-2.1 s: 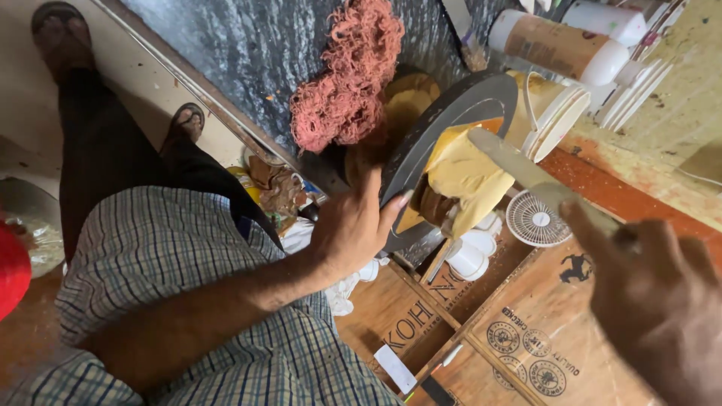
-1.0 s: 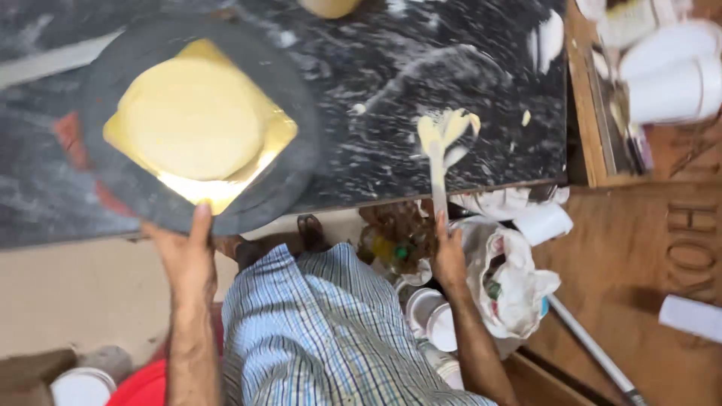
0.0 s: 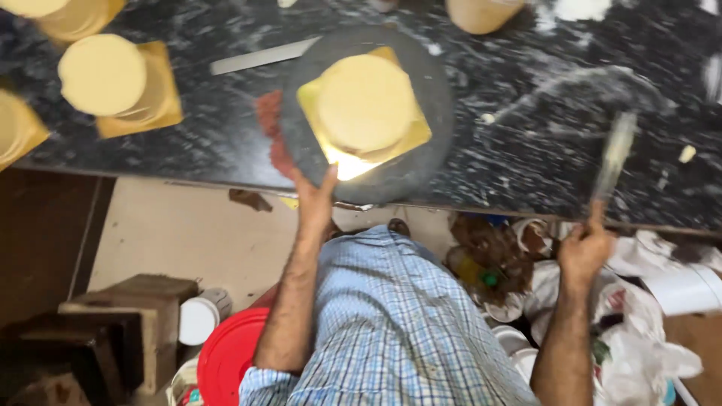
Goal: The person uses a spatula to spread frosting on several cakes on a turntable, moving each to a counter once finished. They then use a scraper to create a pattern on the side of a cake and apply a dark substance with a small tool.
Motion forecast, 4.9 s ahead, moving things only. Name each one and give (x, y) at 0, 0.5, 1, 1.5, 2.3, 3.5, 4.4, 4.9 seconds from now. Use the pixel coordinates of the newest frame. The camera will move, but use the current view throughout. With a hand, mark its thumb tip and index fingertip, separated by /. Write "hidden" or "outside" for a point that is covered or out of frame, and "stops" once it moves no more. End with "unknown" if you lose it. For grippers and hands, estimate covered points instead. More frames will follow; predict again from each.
blue-handled frosting spatula: (607, 180) (503, 210) (633, 197) (567, 230) (381, 85) (327, 87) (525, 191) (453, 112)
round black cake turntable: (365, 115) (329, 127) (298, 117) (276, 129) (355, 103) (346, 85) (367, 127) (416, 117)
yellow frosted cake on gold board: (364, 106) (322, 118) (287, 110) (263, 118) (345, 92) (332, 82) (372, 113) (346, 118)
left hand: (332, 168)/(299, 154) (299, 178)/(256, 165) (291, 182)/(274, 169) (275, 188)/(254, 180) (303, 140)/(283, 131) (290, 100)/(272, 85) (335, 176)/(304, 162) (305, 179)/(307, 170)
right hand: (571, 211)/(578, 210) (502, 232)/(505, 225) (629, 223)/(645, 200) (580, 253)/(581, 231) (426, 99)/(384, 78) (334, 74)/(321, 83) (515, 215)/(544, 174) (449, 133)/(467, 105)

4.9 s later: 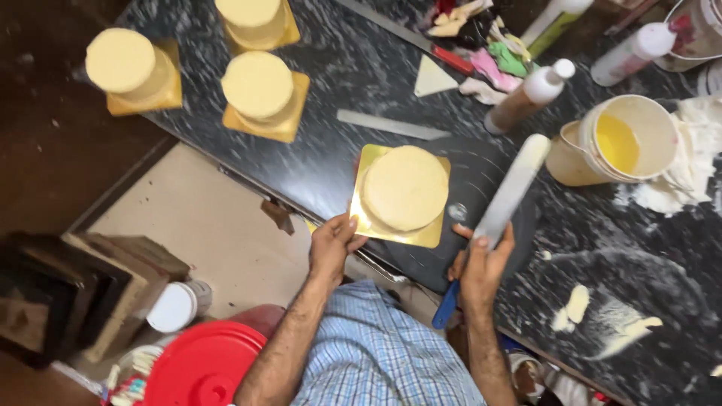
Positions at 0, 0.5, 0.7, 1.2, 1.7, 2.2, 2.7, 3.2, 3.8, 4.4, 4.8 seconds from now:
blue-handled frosting spatula: (492, 226) (521, 264) (514, 255) (343, 151) (330, 164) (616, 329) (578, 357) (526, 265) (508, 254) (501, 263) (483, 262)
round black cake turntable: (457, 214) (474, 221) (465, 213) (456, 204) (456, 204) (456, 204) (456, 204) (456, 206) (456, 204) (452, 206) (454, 200)
yellow frosted cake on gold board: (404, 189) (400, 44) (391, 47) (372, 62) stops
yellow frosted cake on gold board: (261, 89) (261, 89) (261, 89) (261, 89) (247, 94) (403, 168) (467, 194) (480, 206) (473, 201) (473, 207) (477, 198)
left hand: (353, 219)/(356, 213) (358, 83)/(362, 78) (360, 78)/(366, 77) (232, 126)/(202, 98) (231, 145)/(223, 130) (354, 209)/(352, 186) (411, 230)/(405, 197) (416, 235)/(392, 200) (428, 301)/(420, 271) (401, 182)/(391, 173) (411, 294)/(410, 267)
right hand: (483, 239)/(503, 225) (467, 239)/(504, 240) (446, 228)/(481, 224) (301, 145)/(316, 129) (298, 159)/(311, 151) (590, 335)/(604, 332) (578, 374)/(587, 359) (531, 316)/(551, 293) (510, 293)/(519, 269) (507, 303)/(517, 277) (491, 310)/(503, 281)

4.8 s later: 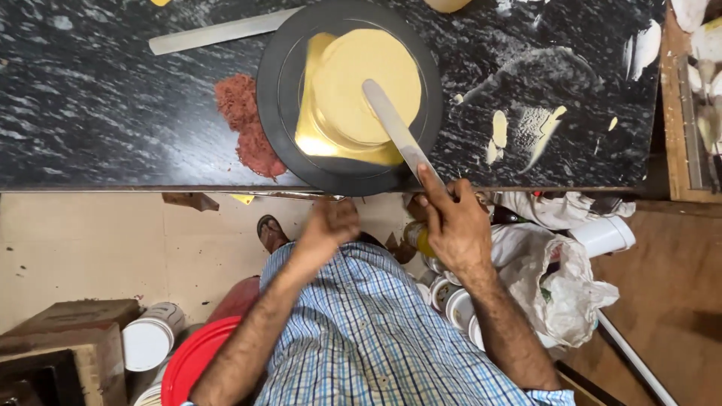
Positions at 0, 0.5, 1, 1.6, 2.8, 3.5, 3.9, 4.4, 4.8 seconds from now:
blue-handled frosting spatula: (408, 149) (411, 153) (368, 160) (572, 197) (493, 140) stops
round black cake turntable: (349, 98) (356, 101) (362, 107) (294, 106) (248, 145) (244, 161) (241, 158) (234, 149) (233, 148)
yellow frosted cake on gold board: (363, 87) (373, 93) (375, 95) (299, 102) (242, 134) (226, 149) (223, 144) (215, 135) (213, 133)
left hand: (348, 223)/(336, 196) (351, 231)/(347, 194) (366, 234)/(354, 200) (272, 187)/(266, 166) (238, 222)/(230, 206) (233, 234)/(220, 221) (230, 232)/(218, 221) (224, 229)/(218, 215) (225, 228)/(218, 215)
right hand: (425, 203)/(424, 168) (424, 205)/(424, 168) (392, 215)/(386, 176) (551, 216)/(562, 205) outside outside outside outside outside

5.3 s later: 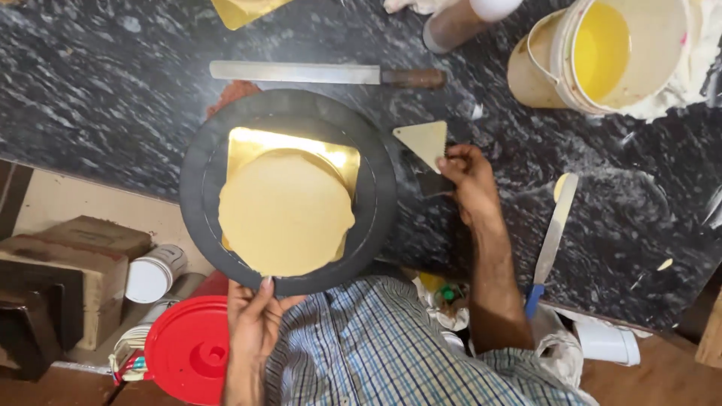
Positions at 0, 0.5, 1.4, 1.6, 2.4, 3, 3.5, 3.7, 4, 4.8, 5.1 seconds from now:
round black cake turntable: (288, 192) (322, 186) stops
yellow frosted cake on gold board: (285, 214) (326, 203) stops
reddish stringy cleaning rag: (233, 95) (233, 166) (233, 251) (247, 286) (218, 249) (222, 244) (214, 239) (203, 235) (173, 208) (209, 147) (199, 113)
white triangular comb scraper: (426, 142) (459, 219) (447, 166) stops
small black card scraper: (434, 180) (433, 234) (443, 213) (419, 255) (225, 273) (220, 259) (208, 269) (181, 286) (232, 289) (362, 297) (393, 297)
left hand: (268, 278)/(259, 254) (227, 227)/(203, 204) (219, 252)/(232, 242) (241, 291)/(257, 264) (207, 243)/(222, 232) (198, 232)/(219, 224) (185, 228)/(201, 216) (181, 235)/(195, 209) (145, 190)/(155, 182) (219, 132)/(210, 106) (241, 166)/(206, 124)
right hand: (439, 160)/(446, 153) (451, 232)/(455, 235) (461, 214)/(468, 209) (424, 263)/(423, 252) (227, 294)/(243, 295) (225, 282)/(241, 278) (215, 277)/(224, 264) (197, 302)/(182, 271) (263, 305)/(254, 286) (367, 308)/(373, 298) (396, 307)/(397, 296)

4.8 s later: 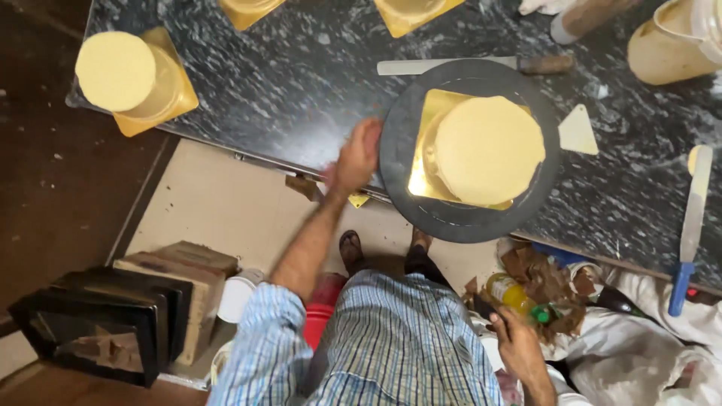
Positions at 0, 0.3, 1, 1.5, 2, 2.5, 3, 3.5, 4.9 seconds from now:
round black cake turntable: (469, 150) (469, 150) (466, 165) (462, 165) (467, 171) (460, 172) (461, 178) (458, 174) (469, 177)
yellow frosted cake on gold board: (487, 151) (487, 151) (481, 163) (477, 160) (474, 163) (474, 168) (469, 168) (468, 173) (484, 175)
reddish stringy cleaning rag: (359, 152) (366, 115) stops
small black card scraper: (485, 308) (534, 291) (480, 272) (603, 261) (551, 223) (549, 222) (547, 219) (546, 219) (543, 226)
left hand: (372, 136)/(368, 117) (389, 159)/(374, 120) (422, 227)/(403, 186) (444, 272)/(432, 243) (403, 269)/(394, 220) (396, 264)/(383, 216) (410, 282)/(413, 243) (421, 304)/(433, 269) (425, 308)/(433, 258)
right hand: (493, 318)/(496, 310) (537, 299)/(534, 290) (485, 272)/(477, 264) (594, 271)/(603, 253) (543, 244)/(544, 231) (540, 242)/(543, 230) (537, 238)/(541, 227) (535, 243)/(541, 228) (533, 249)/(540, 233)

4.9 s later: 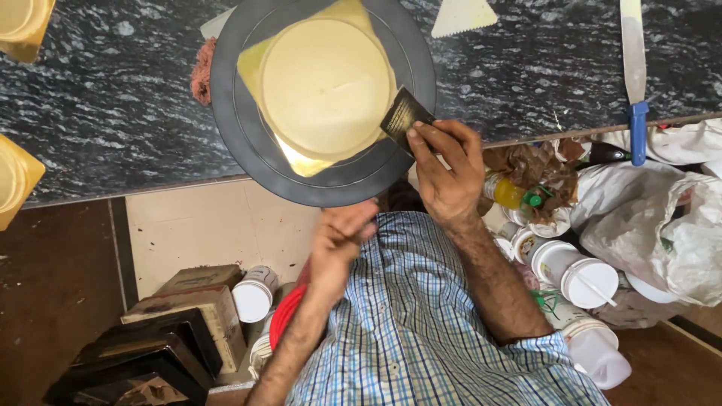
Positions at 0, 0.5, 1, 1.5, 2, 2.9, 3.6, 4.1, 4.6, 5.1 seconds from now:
round black cake turntable: (323, 94) (331, 96) (320, 94) (326, 94) (331, 75) (285, 104) (290, 95) (300, 95) (299, 93) (294, 99)
yellow frosted cake on gold board: (326, 87) (323, 89) (321, 91) (318, 85) (331, 80) (282, 125) (292, 100) (300, 97) (295, 93) (283, 98)
white triangular comb scraper: (463, 14) (463, 14) (463, 14) (463, 14) (463, 14) outside outside (447, 60) (419, 53) (369, 87)
small black card scraper: (407, 121) (399, 123) (396, 125) (393, 134) (408, 176) (420, 26) outside outside outside hidden
left hand: (351, 248)/(341, 195) (352, 246)/(346, 202) (351, 248)/(342, 202) (353, 248)/(353, 205) (339, 210)/(326, 176) (298, 186)/(261, 172) (278, 173)/(243, 152) (237, 143)/(212, 129) (252, 158)/(236, 149) (298, 218)/(276, 185)
right hand: (418, 147)/(410, 130) (412, 154)/(406, 133) (411, 157)/(406, 135) (408, 162)/(403, 140) (434, 176)/(432, 158) (440, 25)/outside outside (499, 87)/(493, 69) (461, 90)/(475, 54) (386, 131)/(385, 113)

